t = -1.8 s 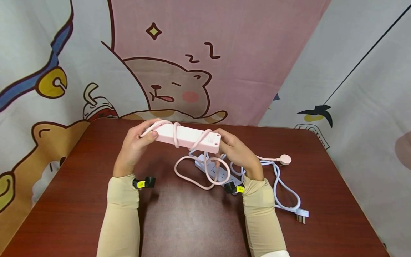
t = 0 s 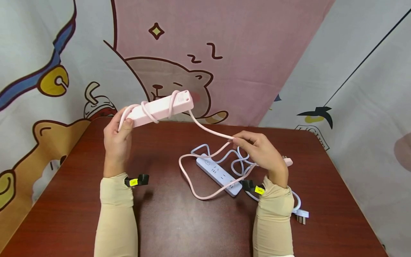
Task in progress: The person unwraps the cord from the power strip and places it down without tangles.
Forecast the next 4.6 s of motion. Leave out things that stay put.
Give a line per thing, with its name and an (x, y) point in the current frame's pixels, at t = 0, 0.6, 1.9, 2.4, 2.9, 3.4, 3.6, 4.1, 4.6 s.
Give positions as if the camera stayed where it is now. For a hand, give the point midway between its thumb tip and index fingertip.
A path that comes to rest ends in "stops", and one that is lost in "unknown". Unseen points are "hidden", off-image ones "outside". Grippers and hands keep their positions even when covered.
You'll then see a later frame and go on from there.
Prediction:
pink power strip with cord: (159, 109) (180, 122) (191, 138) (186, 128) (184, 124) (186, 127) (187, 129) (192, 134) (192, 135)
left hand: (137, 111) (159, 119) (171, 129) (167, 124) (164, 121) (166, 123) (168, 124) (172, 128) (173, 129)
right hand: (238, 141) (245, 138) (228, 135) (228, 139) (224, 144) (229, 136) (231, 134) (238, 126) (244, 123)

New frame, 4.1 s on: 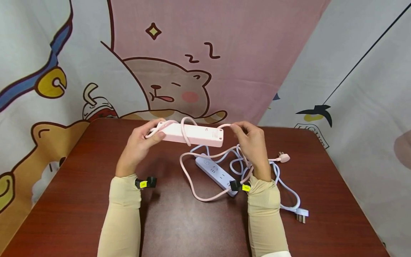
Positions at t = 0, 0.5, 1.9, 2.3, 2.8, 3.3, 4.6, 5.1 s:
pink power strip with cord: (190, 134) (190, 135) (184, 126) (182, 122) (180, 119) (187, 126) (180, 123) (171, 117)
left hand: (170, 128) (172, 129) (167, 123) (164, 120) (160, 118) (168, 124) (166, 123) (157, 120)
right hand: (236, 126) (242, 122) (238, 140) (232, 153) (232, 149) (239, 136) (248, 138) (242, 153)

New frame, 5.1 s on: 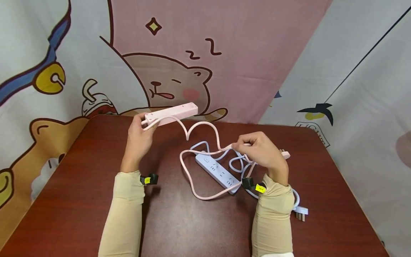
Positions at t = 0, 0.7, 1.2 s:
pink power strip with cord: (171, 114) (165, 127) (165, 130)
left hand: (157, 117) (155, 128) (153, 137)
right hand: (242, 151) (213, 179) (207, 188)

